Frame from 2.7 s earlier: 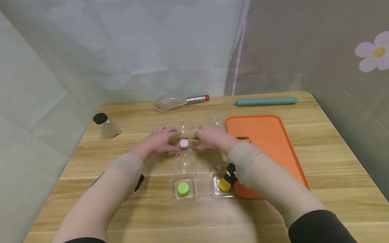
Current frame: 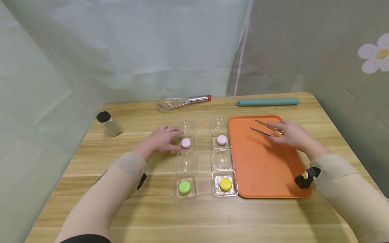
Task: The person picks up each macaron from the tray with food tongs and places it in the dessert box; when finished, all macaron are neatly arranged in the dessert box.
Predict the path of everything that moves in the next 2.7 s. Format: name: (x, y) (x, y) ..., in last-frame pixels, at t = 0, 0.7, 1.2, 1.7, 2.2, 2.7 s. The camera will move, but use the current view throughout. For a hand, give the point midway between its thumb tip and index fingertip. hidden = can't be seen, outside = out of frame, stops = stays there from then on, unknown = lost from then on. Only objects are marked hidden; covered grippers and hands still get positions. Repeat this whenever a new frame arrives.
metal food tongs: (287, 138) (303, 141) (310, 147) (313, 151) stops
left hand: (176, 141) (176, 141) (176, 141) (176, 141) (177, 139) (185, 133)
right hand: (262, 132) (283, 130) (293, 133) (295, 134) (289, 128) (263, 122)

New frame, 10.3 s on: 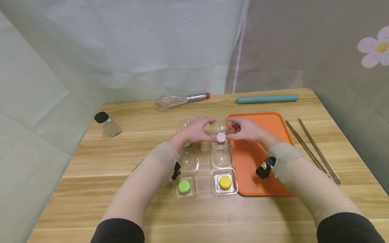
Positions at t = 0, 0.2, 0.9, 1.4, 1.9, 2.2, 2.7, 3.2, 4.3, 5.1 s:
left hand: (210, 130) (210, 131) (209, 135) (209, 135) (208, 134) (208, 135) (208, 135) (207, 135) (208, 131) (204, 140)
right hand: (220, 128) (220, 129) (219, 133) (219, 132) (218, 130) (218, 132) (217, 133) (217, 134) (219, 132) (224, 138)

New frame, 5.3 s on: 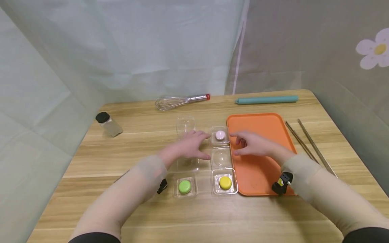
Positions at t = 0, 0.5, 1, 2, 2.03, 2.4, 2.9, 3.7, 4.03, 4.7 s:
clear domed plastic lid: (221, 158) (221, 158) (221, 158) (221, 156) (221, 155) (220, 153) (218, 148) (219, 146) (219, 152) (221, 151)
left hand: (204, 146) (205, 155) (206, 157) (207, 155) (207, 154) (208, 151) (205, 149) (206, 147) (209, 150) (210, 152)
right hand: (225, 144) (226, 154) (227, 157) (226, 154) (226, 154) (225, 151) (226, 150) (227, 148) (224, 148) (224, 143)

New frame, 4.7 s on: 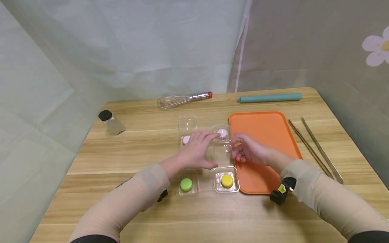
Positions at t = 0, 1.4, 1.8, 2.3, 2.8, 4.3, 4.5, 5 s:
clear domed plastic lid: (222, 150) (223, 150) (224, 156) (225, 163) (225, 174) (225, 179) stops
left hand: (212, 150) (215, 151) (215, 155) (215, 164) (215, 176) (214, 182) (215, 180) (215, 178)
right hand: (226, 141) (225, 151) (224, 157) (225, 165) (224, 176) stops

